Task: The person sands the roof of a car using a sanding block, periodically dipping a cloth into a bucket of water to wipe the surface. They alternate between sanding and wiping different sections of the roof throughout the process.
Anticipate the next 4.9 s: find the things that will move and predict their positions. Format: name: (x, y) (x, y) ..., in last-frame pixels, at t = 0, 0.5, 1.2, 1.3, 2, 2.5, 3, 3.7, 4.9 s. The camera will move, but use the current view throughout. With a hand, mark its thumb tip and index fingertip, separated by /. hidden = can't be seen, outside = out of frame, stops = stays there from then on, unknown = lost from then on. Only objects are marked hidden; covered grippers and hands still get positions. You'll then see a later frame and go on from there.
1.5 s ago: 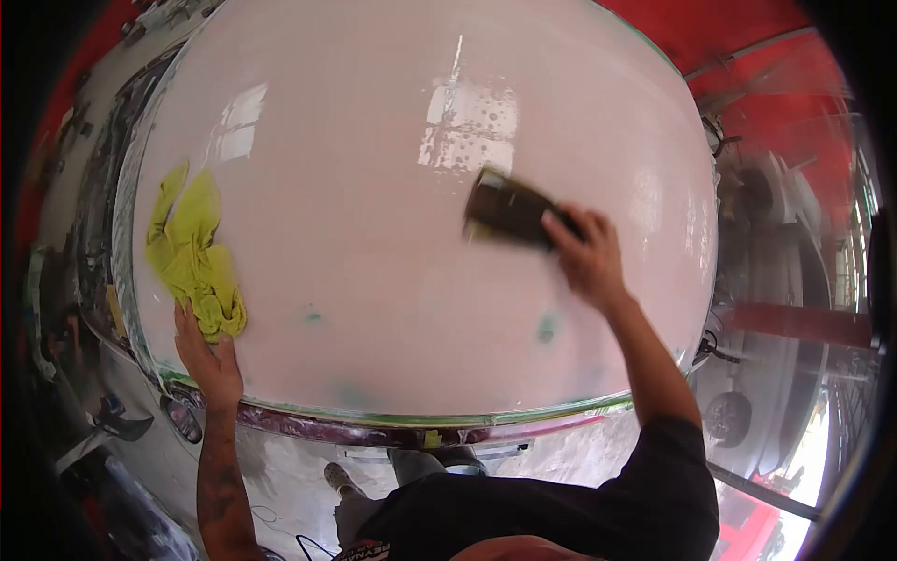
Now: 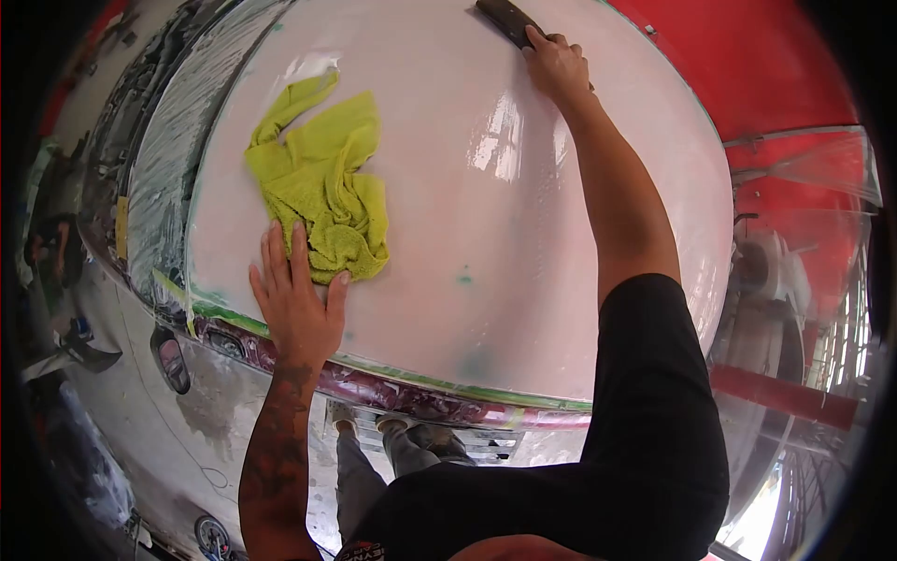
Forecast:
black sanding block: (524, 31) (539, 100) (625, 111) (634, 101) (648, 131) (682, 162) (660, 305) (683, 307) (463, 183)
left hand: (338, 276)/(296, 226) (340, 273)/(295, 223) (332, 274)/(298, 224) (332, 274)/(299, 223) (332, 272)/(303, 224) (324, 269)/(298, 226) (316, 269)/(289, 224) (310, 265)/(287, 224) (334, 268)/(302, 223)
right hand: (530, 61)/(526, 38) (567, 142)/(557, 110) (636, 150)/(636, 124) (637, 131)/(638, 106) (655, 171)/(658, 147) (682, 193)/(688, 172) (671, 329)/(678, 308) (684, 333)/(693, 313) (461, 220)/(470, 180)

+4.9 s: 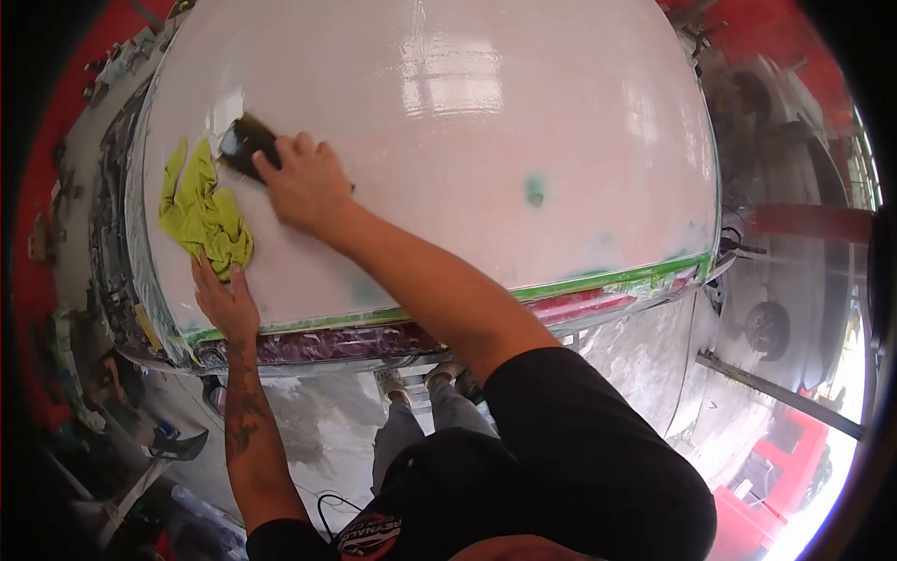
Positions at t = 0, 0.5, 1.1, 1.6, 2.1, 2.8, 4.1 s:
black sanding block: (266, 154) (640, 113) (368, 43) (576, 29) (396, 26) (404, 8) (241, 78)
right hand: (283, 180)/(273, 148) (624, 108)/(640, 98) (375, 57)/(374, 30) (563, 25)/(577, 16) outside outside (248, 77)/(253, 70)

